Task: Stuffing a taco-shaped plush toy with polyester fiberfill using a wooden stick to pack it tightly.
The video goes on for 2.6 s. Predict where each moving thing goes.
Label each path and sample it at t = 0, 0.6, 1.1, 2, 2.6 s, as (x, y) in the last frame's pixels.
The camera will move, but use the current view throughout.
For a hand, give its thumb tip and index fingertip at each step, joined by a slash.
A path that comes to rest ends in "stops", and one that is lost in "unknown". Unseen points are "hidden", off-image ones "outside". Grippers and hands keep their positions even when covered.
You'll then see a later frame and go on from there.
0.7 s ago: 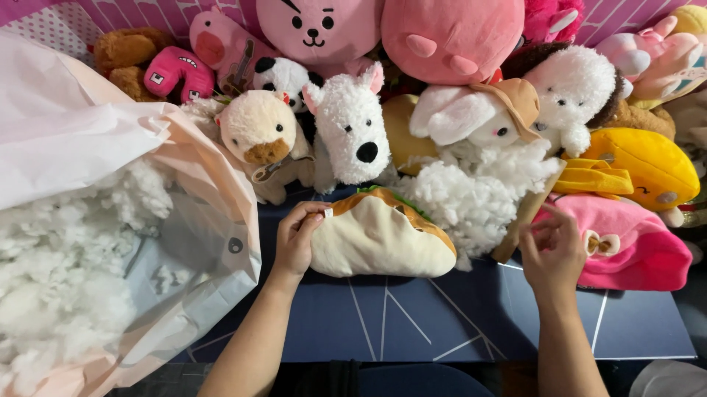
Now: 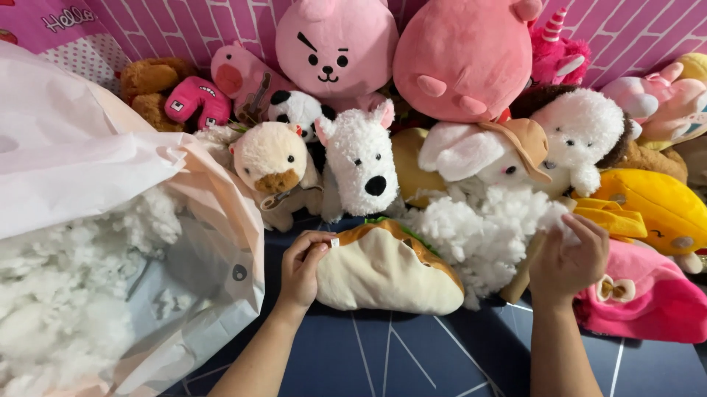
small tuft of white fiberfill: (558, 222) (427, 255) hidden hidden hidden
right hand: (562, 218)/(566, 218) (422, 261)/(432, 250) (393, 265)/(387, 261) (384, 279)/(402, 277) (450, 230)/(457, 195)

